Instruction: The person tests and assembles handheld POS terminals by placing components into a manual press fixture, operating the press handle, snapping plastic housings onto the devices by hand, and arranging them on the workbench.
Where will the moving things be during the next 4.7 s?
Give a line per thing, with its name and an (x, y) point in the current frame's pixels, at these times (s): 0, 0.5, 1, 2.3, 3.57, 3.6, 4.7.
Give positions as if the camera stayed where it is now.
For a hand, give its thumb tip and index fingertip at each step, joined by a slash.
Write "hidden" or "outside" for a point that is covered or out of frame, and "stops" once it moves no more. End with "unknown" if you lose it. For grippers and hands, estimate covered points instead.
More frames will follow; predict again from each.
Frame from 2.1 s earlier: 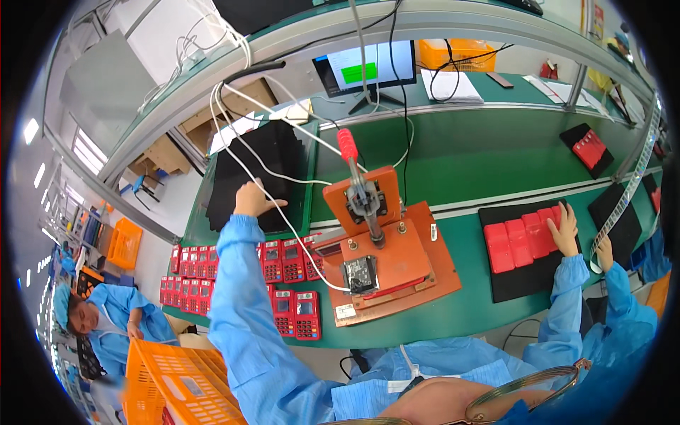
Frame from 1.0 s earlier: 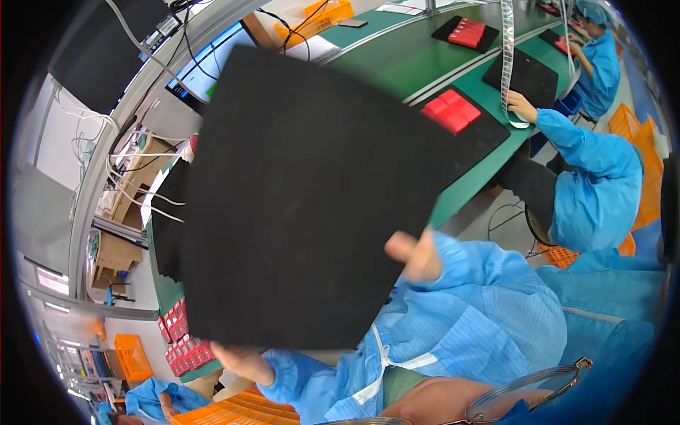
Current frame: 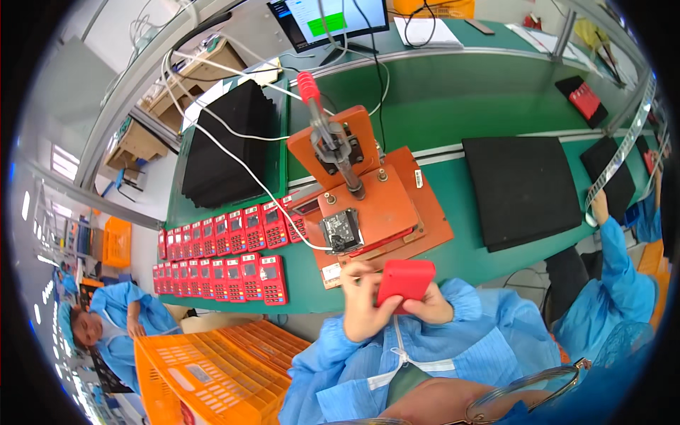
red POS terminal: (380, 243) (367, 249) (284, 317) (455, 213) (494, 181) stops
red POS terminal: (405, 283) (466, 222) (382, 247) hidden (376, 239) (376, 239) hidden
red POS terminal: (273, 280) (273, 280) (273, 280) hidden (369, 291) (371, 288) (377, 243)
left hand: (390, 294)/(374, 281) (347, 262)/(338, 232) (249, 317)/(265, 288) (423, 280)/(420, 208) (344, 300)/(334, 283) (353, 296)/(342, 280) (284, 261)/(285, 247)
right hand: (408, 320)/(391, 280) (466, 247)/(458, 217) (396, 254)/(378, 236) (445, 234)/(442, 196) (368, 316)/(366, 276) (374, 308)/(372, 270) (395, 244)/(384, 220)

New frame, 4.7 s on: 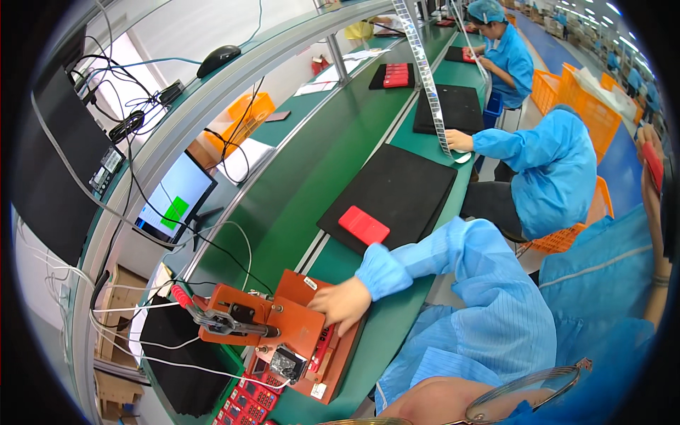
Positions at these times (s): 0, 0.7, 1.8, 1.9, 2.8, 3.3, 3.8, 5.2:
red-gripped press handle: (183, 297) (269, 361) (183, 294) stops
red POS terminal: hidden (296, 410) (375, 207) stops
red POS terminal: (324, 345) hidden (322, 344) (322, 344) (322, 344) (318, 354) hidden (320, 407)
red POS terminal: hidden hidden hidden hidden (375, 322) (346, 302) (315, 359) hidden
red POS terminal: outside outside outside outside outside outside hidden (364, 344)
left hand: (279, 408)/(273, 398) (292, 422)/(259, 418) (187, 329)/(174, 326) (237, 389)/(214, 395) (335, 372)/(306, 376) (322, 359)/(296, 352) (299, 387)/(276, 379) (347, 352)/(298, 300)
right hand: (336, 336)/(315, 327) (311, 396)/(278, 391) (387, 209)/(379, 189) (401, 211)/(393, 192) (376, 329)/(357, 326) (359, 311)/(332, 296) (325, 360)/(299, 347) (364, 377)/(324, 367)

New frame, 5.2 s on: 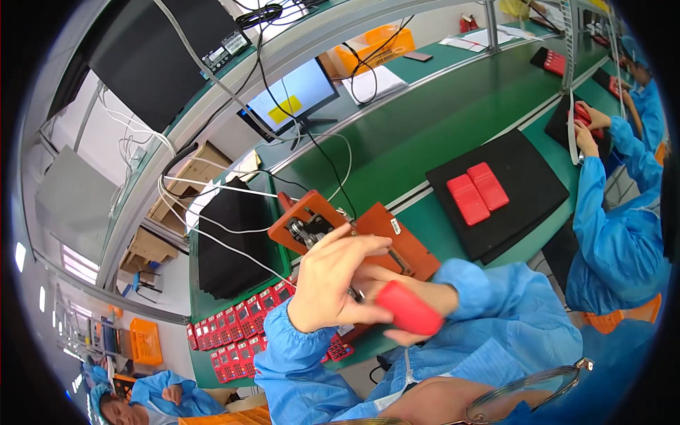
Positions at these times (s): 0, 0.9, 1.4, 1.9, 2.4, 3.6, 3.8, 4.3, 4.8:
red-gripped press handle: (267, 187) (267, 187) (267, 187) (267, 187) (246, 186) (267, 188) stops
red POS terminal: (337, 346) (337, 346) (337, 346) (337, 346) (337, 346) (337, 346) (328, 338) (306, 352) (457, 247)
red POS terminal: hidden (375, 292) (306, 336) (306, 374) (312, 346) (504, 178) stops
red POS terminal: (409, 308) (439, 237) (376, 289) (368, 295) (372, 290) stops
left hand: (397, 310)/(381, 240) (356, 311)/(334, 288) (276, 352)/(288, 327) (267, 373)/(278, 354) (297, 370)/(274, 335) (258, 226)/(248, 216) (345, 346)/(317, 316) (283, 354)/(293, 344) (365, 306)/(342, 289)
right hand: (391, 339)/(365, 312) (449, 261)/(440, 218) (383, 289)/(365, 267) (393, 285)/(375, 269) (236, 211)/(234, 206) (509, 180)/(510, 161) (522, 183)/(521, 162) (423, 331)/(403, 286) (473, 238)/(449, 246)

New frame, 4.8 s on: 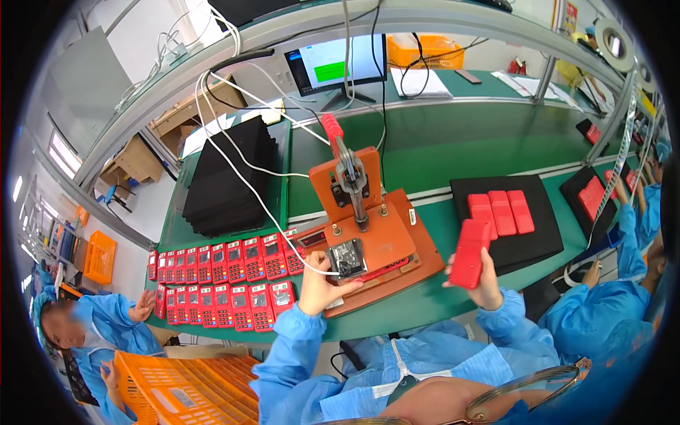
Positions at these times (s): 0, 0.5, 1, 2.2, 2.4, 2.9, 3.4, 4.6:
red-gripped press handle: (331, 126) (331, 126) (331, 126) (368, 164) (318, 133) (334, 124) stops
red POS terminal: (469, 253) (374, 271) (383, 267) (383, 267) (383, 267) (383, 267) (380, 264) (321, 350)
red POS terminal: (380, 271) (295, 308) (292, 323) (535, 213) stops
red POS terminal: hidden hidden hidden (602, 290) (602, 290) (602, 290) (602, 290) (421, 259)
left hand: (359, 284)/(341, 260) (261, 311)/(275, 287) (257, 324)/(272, 295) (363, 115)/(355, 86) (307, 112)/(303, 104) (318, 295)/(295, 265) (338, 281)/(320, 245) (281, 338)/(311, 323)
right hand: (483, 250)/(457, 251) (382, 277)/(372, 255) (396, 176)/(384, 141) (537, 209)/(541, 199) (531, 215)/(538, 201) (463, 265)/(467, 249) (512, 349)/(519, 323) (434, 275)/(424, 249)

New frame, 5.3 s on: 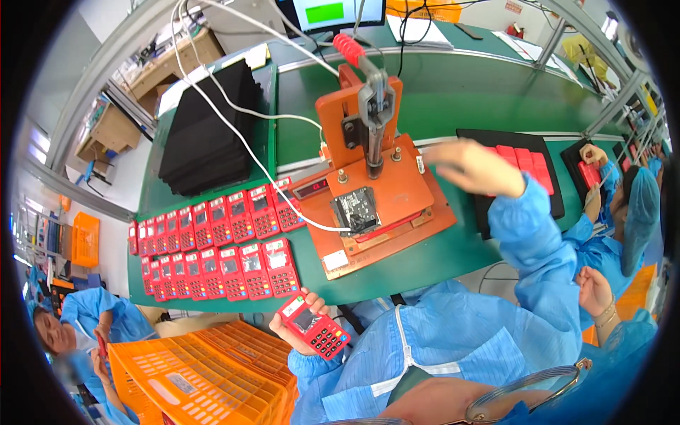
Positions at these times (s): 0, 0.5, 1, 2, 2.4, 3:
red-gripped press handle: (350, 49) (407, 194) (382, 140) (334, 52) stops
red POS terminal: (313, 327) (358, 334) (481, 278) (555, 182) (552, 180) (590, 211)
red POS terminal: (391, 226) hidden hidden (386, 232) (370, 265) (546, 298)
left hand: (272, 313)/(302, 289) (306, 341)/(283, 283) (455, 234)/(457, 161) (355, 250)/(336, 218) (348, 292)/(332, 256) (499, 311)/(524, 261)
right hand: (435, 170)/(419, 152) (391, 275)/(376, 224) (416, 288)/(414, 225) (555, 171)/(559, 164) (552, 189)/(563, 180) (576, 294)/(552, 260)

